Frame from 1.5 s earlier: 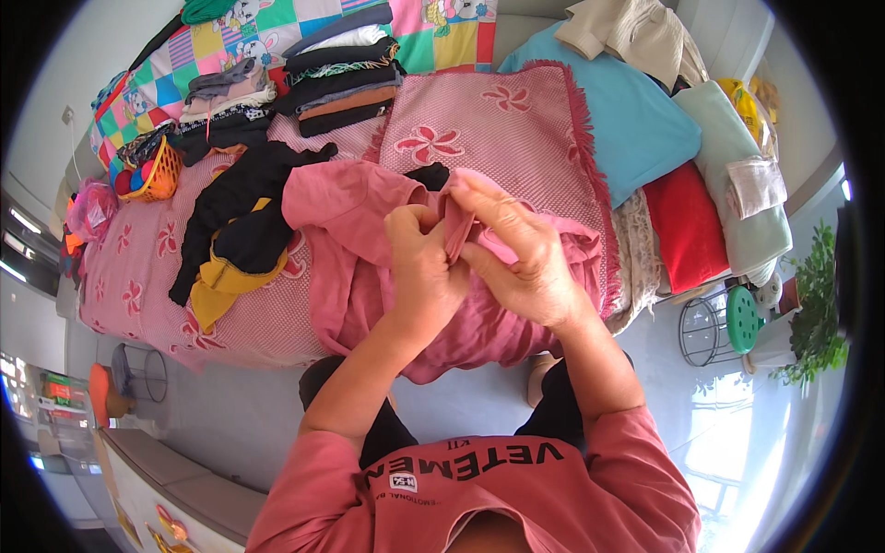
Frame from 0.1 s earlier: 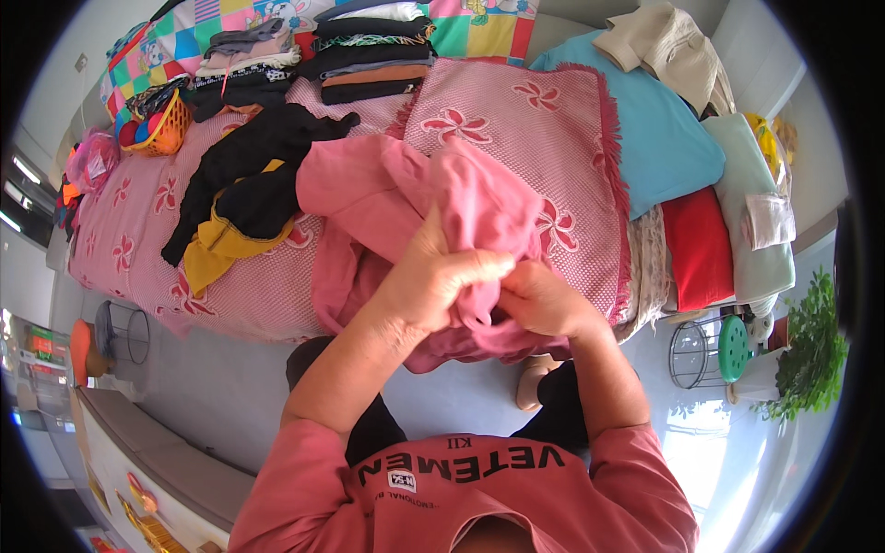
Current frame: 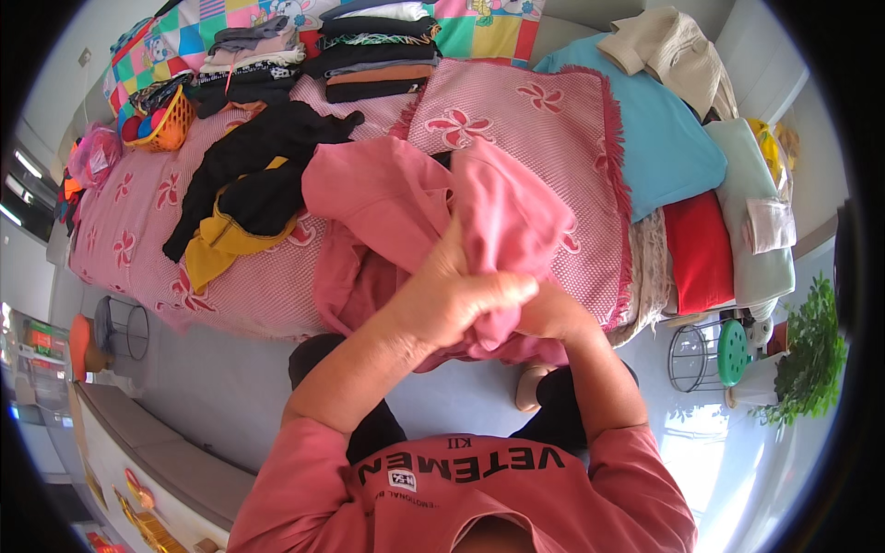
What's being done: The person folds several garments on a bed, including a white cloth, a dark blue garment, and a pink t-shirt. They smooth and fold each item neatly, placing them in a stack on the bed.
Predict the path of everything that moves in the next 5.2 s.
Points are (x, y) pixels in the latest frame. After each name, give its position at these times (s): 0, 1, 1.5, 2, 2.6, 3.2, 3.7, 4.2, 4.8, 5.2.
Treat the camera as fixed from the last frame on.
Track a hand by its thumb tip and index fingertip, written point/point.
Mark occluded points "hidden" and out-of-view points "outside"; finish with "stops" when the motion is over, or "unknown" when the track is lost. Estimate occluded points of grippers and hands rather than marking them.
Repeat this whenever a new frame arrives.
pink long-sleeved shirt with tree print: (429, 242) (406, 276) (432, 312) (504, 256) (483, 279) (463, 265) (475, 276) (474, 275) (483, 264) (485, 276)
left hand: (523, 283)/(496, 177) (585, 338)/(613, 222) (476, 226)/(493, 145) (430, 188)/(433, 117) (479, 206)/(474, 137) (376, 201)/(364, 198) (470, 268)/(472, 259) (405, 223)/(411, 206) (450, 283)/(459, 267) (439, 264)/(448, 243)
right hand: (483, 296)/(465, 284) (428, 367)/(415, 353) (458, 378)/(439, 363) (761, 280)/(757, 269) (628, 179)/(623, 169) (597, 201)/(597, 192) (477, 238)/(467, 244) (500, 223)/(489, 229) (455, 268)/(455, 263) (410, 353)/(411, 330)

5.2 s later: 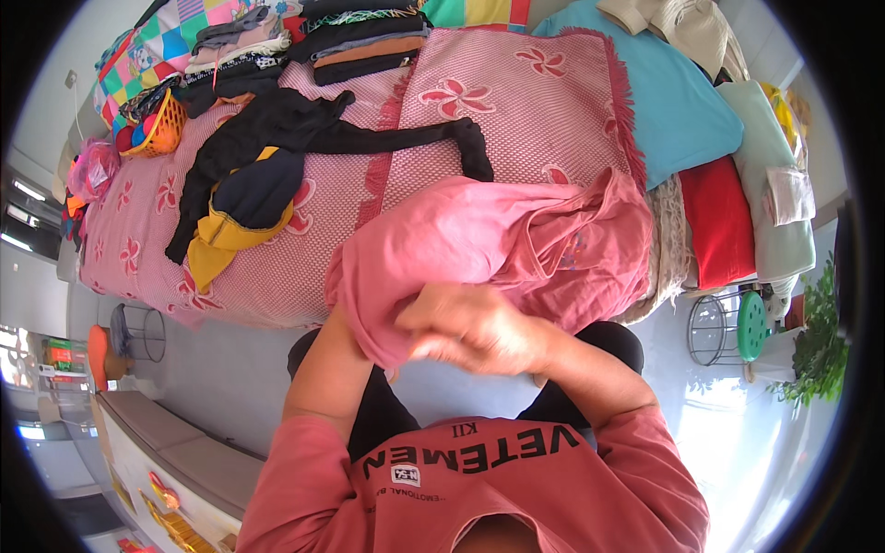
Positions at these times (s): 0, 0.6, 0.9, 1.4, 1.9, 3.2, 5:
pink long-sleeved shirt with tree print: (491, 256) (481, 269) (485, 269) (479, 262) (474, 271) (507, 259) (497, 262)
left hand: (442, 245)/(451, 221) (432, 225)/(446, 211) (298, 266)/(311, 261) (433, 154)/(448, 112) (215, 80)/(184, 80) (533, 205)/(527, 182) (444, 204)/(434, 190)
right hand: (411, 345)/(412, 320) (519, 223)/(516, 195) (619, 185)/(611, 169) (601, 178)/(592, 169) (599, 171)/(588, 161) (601, 196)/(590, 137) (528, 203)/(533, 191)

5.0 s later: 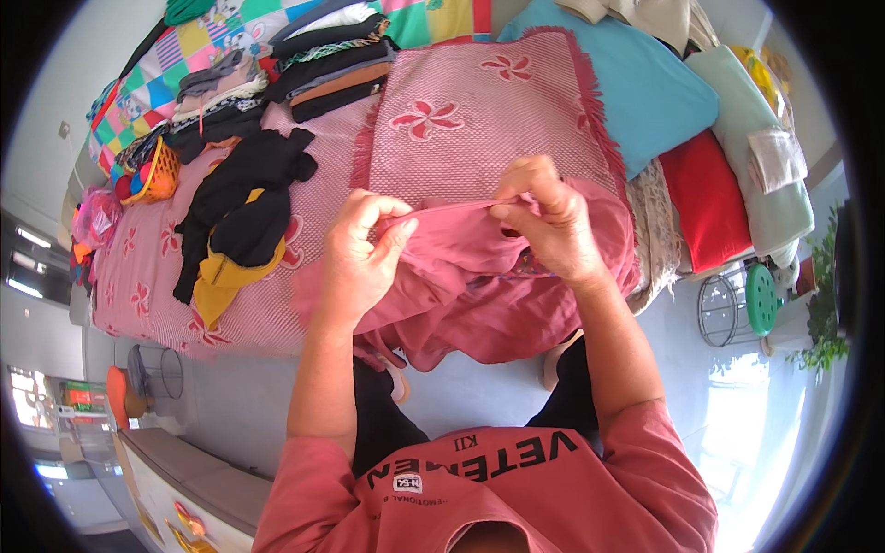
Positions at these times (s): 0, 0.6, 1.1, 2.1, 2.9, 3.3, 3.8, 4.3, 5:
pink long-sleeved shirt with tree print: (470, 276) (490, 279) (486, 278) (469, 280) (473, 281) (472, 281) (472, 273) (478, 267) (454, 177)
left hand: (413, 227)/(402, 215) (446, 244)/(435, 234) (431, 226)/(424, 217) (374, 201)/(372, 203) (374, 201)/(371, 202) unknown
right hand: (496, 214)/(497, 202) (517, 199)/(516, 186) (595, 200)/(598, 187) (553, 289)/(549, 284) (545, 259)/(549, 249) (548, 255)/(548, 247) (580, 224)/(587, 221) (612, 180)/(612, 168) unknown

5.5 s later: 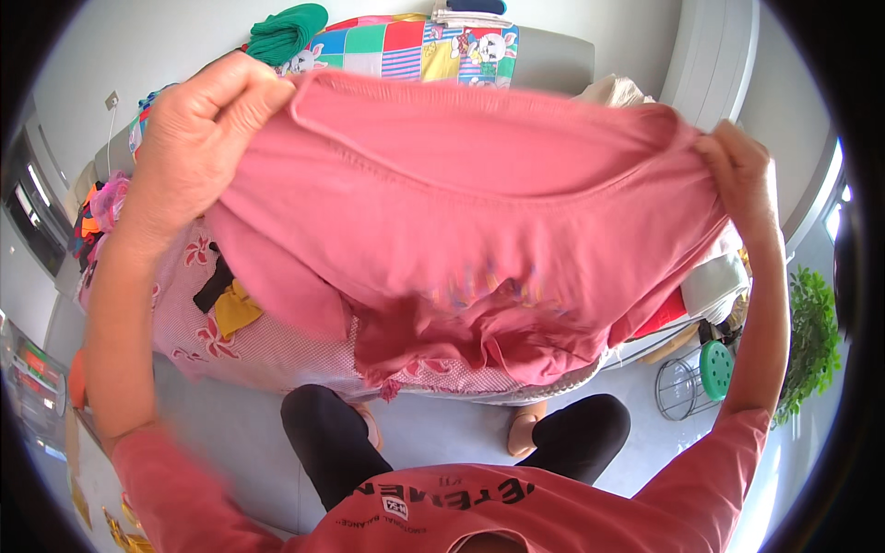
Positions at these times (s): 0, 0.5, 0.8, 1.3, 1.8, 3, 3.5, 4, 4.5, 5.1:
pink long-sleeved shirt with tree print: (470, 242) (480, 213) (480, 225) (467, 192) (449, 215) (449, 293) (453, 293) (456, 297) stops
left hand: (252, 63)/(253, 67) outside (290, 28)/(270, 18) (193, 13)/(206, 14) outside (396, 207)/(380, 183) (436, 222)/(422, 198) (434, 229)/(423, 202) (415, 324)/(406, 286) (367, 361)/(341, 352)
right hand: (715, 129)/(719, 142) (748, 50)/(742, 45) (720, 52)/(723, 44) (742, 63)/(732, 54) (776, 52)/(769, 45) (523, 206)/(536, 189) (484, 222)/(494, 204) (489, 220)/(501, 195) (553, 306)/(562, 279) (585, 324)/(596, 318)

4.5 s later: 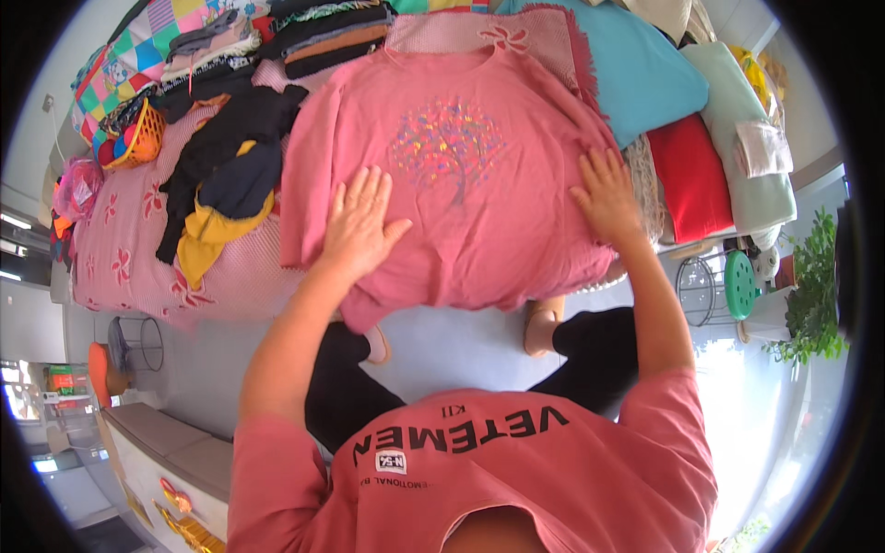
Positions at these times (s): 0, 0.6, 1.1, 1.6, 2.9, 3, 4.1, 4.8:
pink long-sleeved shirt with tree print: (454, 182) (451, 185) (455, 187) (449, 196) (441, 198) (438, 198) (443, 215) (444, 221)
left hand: (400, 223)/(382, 176) (350, 276)/(318, 270) (346, 279)/(344, 278) (370, 330)/(363, 302) (302, 298)/(298, 290) (300, 296)/(297, 293) (274, 333)/(276, 323) (278, 344)/(270, 334)
right hand: (574, 189)/(583, 155) (613, 213)/(625, 207) (691, 96)/(698, 97) (587, 272)/(586, 260) (640, 243)/(642, 238) (636, 242)/(640, 238) (632, 286)/(637, 269) (652, 293)/(653, 283)

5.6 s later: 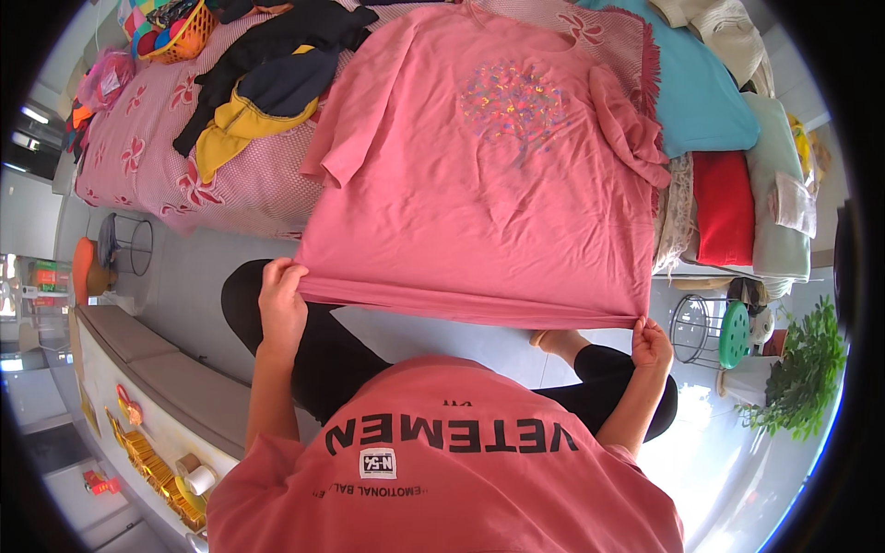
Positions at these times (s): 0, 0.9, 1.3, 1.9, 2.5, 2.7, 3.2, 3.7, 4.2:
pink long-sleeved shirt with tree print: (491, 169) (496, 146) (496, 146) (504, 145) (494, 138) (499, 142) (502, 134) stops
left hand: (292, 285)/(303, 268) (340, 280)/(338, 259) (488, 170)/(483, 129) (379, 133)/(346, 107) (466, 91)/(449, 57) (421, 57)/(396, 37) (493, 72)/(490, 46) (460, 34)/(439, 16) (469, 88)/(459, 70)
right hand: (645, 326)/(645, 317) (623, 301)/(624, 308) (503, 170)/(528, 132) (627, 193)/(650, 190) (543, 106)/(563, 85) (591, 108)/(605, 103) (528, 83)/(539, 63) (557, 59)/(568, 49) (643, 111)/(656, 113)

